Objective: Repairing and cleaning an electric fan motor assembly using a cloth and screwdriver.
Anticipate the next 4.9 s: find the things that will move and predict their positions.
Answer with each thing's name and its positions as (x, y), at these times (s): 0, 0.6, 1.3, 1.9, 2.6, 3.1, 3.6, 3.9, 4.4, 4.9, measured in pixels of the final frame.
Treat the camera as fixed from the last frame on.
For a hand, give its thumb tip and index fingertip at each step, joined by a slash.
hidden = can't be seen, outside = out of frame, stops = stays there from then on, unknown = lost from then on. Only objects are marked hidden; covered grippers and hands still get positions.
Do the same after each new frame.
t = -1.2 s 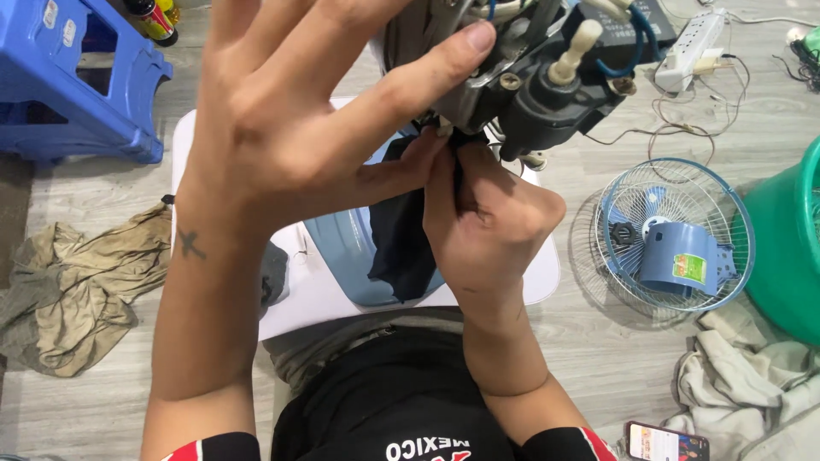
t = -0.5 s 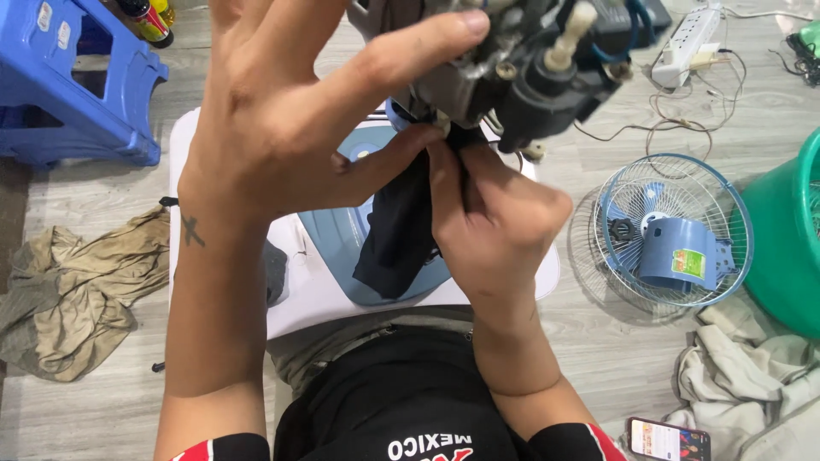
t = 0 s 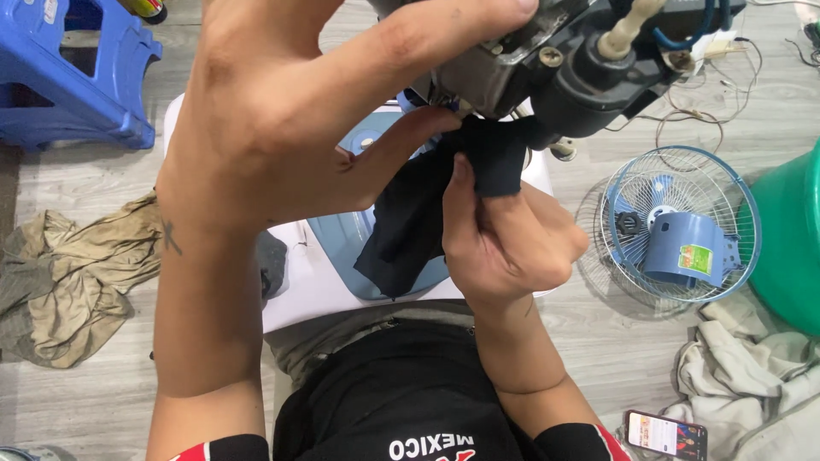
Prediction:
black cloth: (416, 205) (413, 208) (430, 196) (434, 191) (432, 199) (510, 226) (530, 233) (550, 219) (760, 237) (637, 272)
blue fan stand with exposed motor: (506, 64) (503, 65) (509, 62) (506, 58) (498, 50) (469, 57) (455, 68) (432, 75) (452, 69) (469, 58)
left hand: (438, 112)/(498, 20) (440, 114)/(498, 20) (446, 107)/(497, 5) (456, 105)/outside (452, 111)/outside (456, 152)/(348, 47) (475, 181)/(380, 76) (455, 183)/(385, 65) (462, 181)/(385, 75) (521, 284)/(535, 217)
right hand: (475, 158)/(471, 160) (455, 155)/(458, 150) (496, 141)/(493, 138) (502, 137)/(498, 136) (485, 145)/(488, 161) (609, 204)/(592, 197) (629, 210)/(626, 206) (648, 214)/(659, 195) (781, 284)/outside (767, 357)/(775, 320)

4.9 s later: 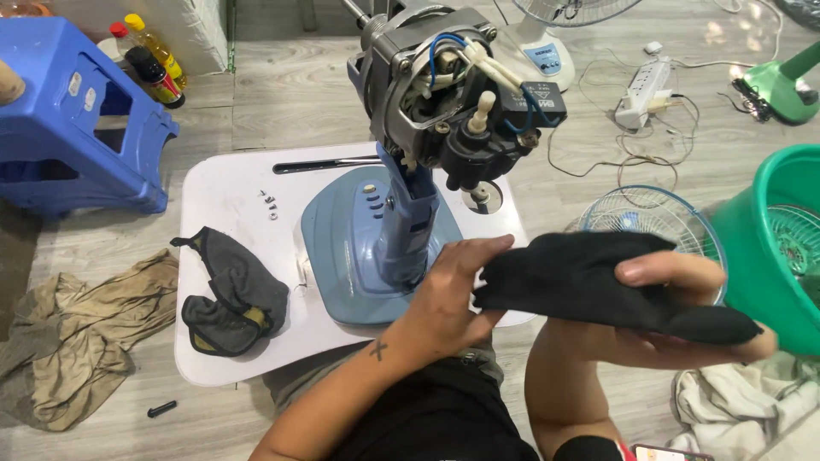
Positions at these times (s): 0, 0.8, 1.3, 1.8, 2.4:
black cloth: (596, 282) (527, 180) (627, 179) (442, 279) (382, 191)
left hand: (506, 305)/(508, 241) (522, 297)/(519, 272) (520, 313)/(538, 259) (365, 323)/(355, 232) (430, 215)/(384, 227)
right hand: (697, 339)/(705, 310) (524, 105)/(505, 79) (723, 168)/(720, 121) (459, 276)/(465, 261) (421, 303)/(413, 307)

